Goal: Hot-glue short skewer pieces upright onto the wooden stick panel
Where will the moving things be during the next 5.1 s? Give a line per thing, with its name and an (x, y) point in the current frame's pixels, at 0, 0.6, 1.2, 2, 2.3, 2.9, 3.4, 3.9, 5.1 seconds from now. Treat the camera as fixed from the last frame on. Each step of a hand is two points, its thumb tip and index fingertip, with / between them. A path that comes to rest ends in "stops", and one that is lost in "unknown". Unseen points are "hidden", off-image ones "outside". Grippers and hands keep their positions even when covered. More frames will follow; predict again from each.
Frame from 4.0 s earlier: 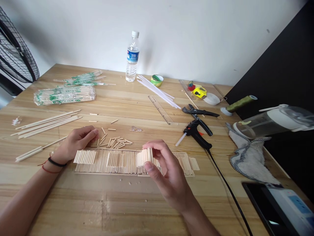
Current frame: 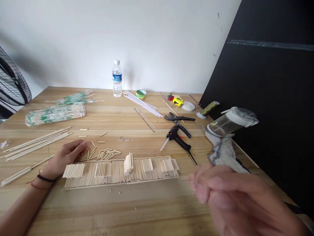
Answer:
black hot glue gun: (174, 134) (174, 134) (174, 134) (174, 134) (174, 134) (174, 134) (174, 134) (170, 135) (177, 143)
left hand: (87, 143)/(83, 154) (87, 144)/(83, 156) (85, 144)/(83, 155) (81, 141)/(78, 154) (81, 141)/(78, 154) (82, 142)/(83, 146) (84, 144)/(87, 145) stops
right hand: (214, 185)/(207, 185) (217, 185)/(217, 186) (216, 174)/(206, 171) (208, 182)/(205, 178) (209, 181)/(205, 174) (210, 167)/(203, 163) (185, 153)/(186, 146) (173, 142)/(177, 136) (157, 143)/(157, 148)

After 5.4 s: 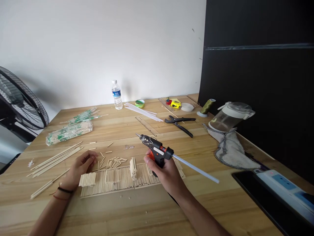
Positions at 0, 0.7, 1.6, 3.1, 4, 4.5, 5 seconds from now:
black hot glue gun: (157, 149) (155, 151) (155, 153) (154, 153) (153, 154) (151, 154) (150, 155)
right hand: (145, 156)/(146, 156) (147, 160)/(145, 164) (147, 161)/(145, 164) (145, 162)/(145, 164) (145, 163)/(143, 165) (144, 163)/(143, 166) (143, 164)/(142, 167)

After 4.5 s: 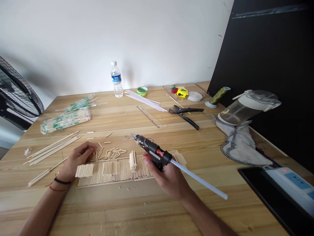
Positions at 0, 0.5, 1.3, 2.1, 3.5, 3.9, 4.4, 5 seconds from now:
black hot glue gun: (154, 151) (153, 152) (151, 152) (151, 153) (149, 156) stops
right hand: (145, 158)/(143, 159) (143, 158)/(142, 160) (144, 160)/(143, 163) (142, 160)/(142, 163) (141, 162)/(143, 165) stops

